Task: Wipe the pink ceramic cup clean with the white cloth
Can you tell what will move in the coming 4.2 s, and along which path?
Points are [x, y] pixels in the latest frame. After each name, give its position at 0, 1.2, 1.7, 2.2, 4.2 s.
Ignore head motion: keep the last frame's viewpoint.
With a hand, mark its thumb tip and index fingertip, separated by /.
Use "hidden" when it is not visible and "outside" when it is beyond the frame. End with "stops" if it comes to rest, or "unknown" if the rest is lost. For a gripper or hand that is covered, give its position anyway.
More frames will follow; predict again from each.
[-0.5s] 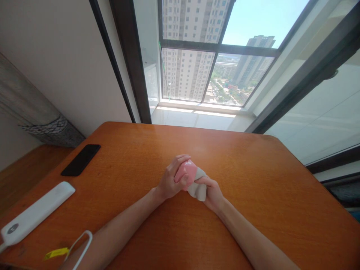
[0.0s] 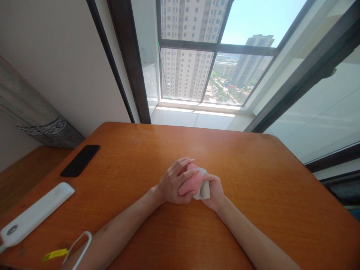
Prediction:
left hand: [194, 194]/[198, 172] [195, 199]/[203, 181] [200, 193]/[201, 171] [199, 193]/[197, 163] [196, 204]/[198, 165]

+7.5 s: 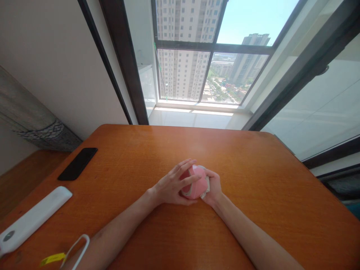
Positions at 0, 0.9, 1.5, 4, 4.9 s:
left hand: [195, 203]/[201, 177] [202, 194]/[195, 167] [202, 202]/[198, 166] [200, 205]/[197, 167] [202, 194]/[193, 163]

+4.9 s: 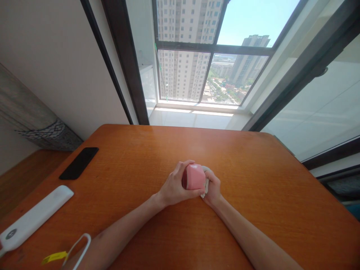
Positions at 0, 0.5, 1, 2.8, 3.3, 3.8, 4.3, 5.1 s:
pink ceramic cup: [194, 178] [196, 181] [193, 180] [193, 185] [186, 181] [190, 179] [185, 179] [190, 179]
white cloth: [206, 182] [206, 192] [206, 181] [204, 178] [202, 183] [201, 182] [200, 182] [201, 177]
left hand: [203, 193]/[194, 162] [198, 198]/[200, 169] [200, 193]/[192, 165] [192, 202]/[199, 190] [189, 188]/[190, 166] [194, 202]/[187, 161] [189, 187]/[187, 162] [195, 193]/[189, 164]
right hand: [201, 175]/[199, 174] [200, 170]/[199, 170] [201, 176]/[199, 176] [197, 171]/[197, 174] [196, 186]/[200, 196] [195, 170]/[197, 174] [192, 183]/[196, 193] [196, 173]/[199, 179]

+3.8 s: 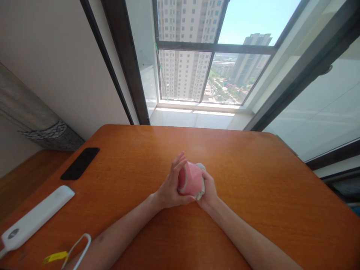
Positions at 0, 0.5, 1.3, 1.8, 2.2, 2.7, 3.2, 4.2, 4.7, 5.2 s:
pink ceramic cup: [191, 180] [186, 179] [190, 179] [187, 181] [193, 181] [187, 183] [192, 181] [184, 174] [182, 173] [181, 170]
white cloth: [201, 182] [201, 182] [202, 177] [202, 179] [204, 185] [202, 183] [204, 176] [197, 174] stops
left hand: [194, 204]/[187, 161] [189, 187]/[187, 162] [195, 194]/[190, 165] [188, 189]/[187, 160] [198, 202]/[193, 164] [189, 189]/[190, 166] [197, 207]/[191, 162] [189, 185]/[182, 158] [189, 183]/[183, 157] [185, 181]/[179, 153]
right hand: [195, 171]/[197, 175] [193, 183]/[196, 193] [196, 174]/[199, 180] [195, 179]/[198, 188] [197, 170]/[197, 173] [195, 184]/[197, 194] [198, 177]/[202, 182] [196, 168]/[186, 165] [194, 168]/[190, 176] [182, 182]/[183, 177]

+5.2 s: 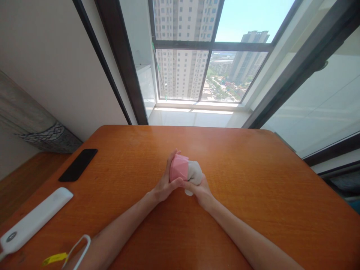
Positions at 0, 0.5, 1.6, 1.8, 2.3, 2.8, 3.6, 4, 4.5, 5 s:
pink ceramic cup: [179, 170] [185, 174] [186, 173] [188, 174] [180, 177] [190, 176] [187, 177] [182, 178] [189, 176] [180, 178]
white cloth: [194, 173] [199, 178] [199, 170] [199, 170] [193, 181] [200, 170] [201, 172] [199, 178] [201, 170] [196, 179]
left hand: [182, 179]/[176, 152] [190, 183]/[184, 158] [191, 189]/[182, 155] [193, 187]/[185, 158] [175, 173]/[182, 158] [196, 197]/[188, 161] [192, 190]/[183, 160] [183, 187]/[183, 157] [193, 192]/[187, 159] [180, 182]/[184, 160]
right hand: [180, 181]/[181, 176] [194, 168]/[188, 166] [187, 170]/[187, 167] [189, 170]/[189, 166] [188, 183]/[186, 190] [190, 170]/[189, 169] [189, 174]/[188, 175] [188, 178]/[188, 183] [189, 170]/[191, 169] [185, 182]/[189, 189]

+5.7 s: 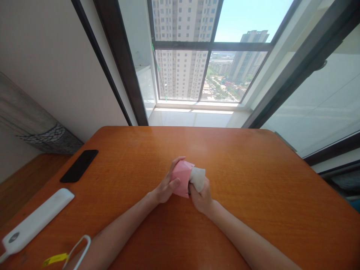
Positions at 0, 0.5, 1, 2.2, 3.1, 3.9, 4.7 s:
pink ceramic cup: [182, 178] [189, 176] [182, 179] [187, 176] [188, 175] [185, 174] [182, 178]
white cloth: [197, 178] [200, 170] [199, 178] [200, 169] [200, 169] [200, 169] [199, 177]
left hand: [180, 181]/[183, 159] [193, 195]/[187, 160] [176, 184]/[181, 157] [189, 195]/[181, 157] [192, 196]/[186, 160] [181, 190]/[181, 156] [182, 186]/[184, 160]
right hand: [187, 181]/[189, 188] [190, 171]/[190, 169] [189, 179]/[188, 185] [190, 172]/[190, 172] [190, 172]/[191, 170] [190, 174]/[191, 175] [190, 181]/[187, 186]

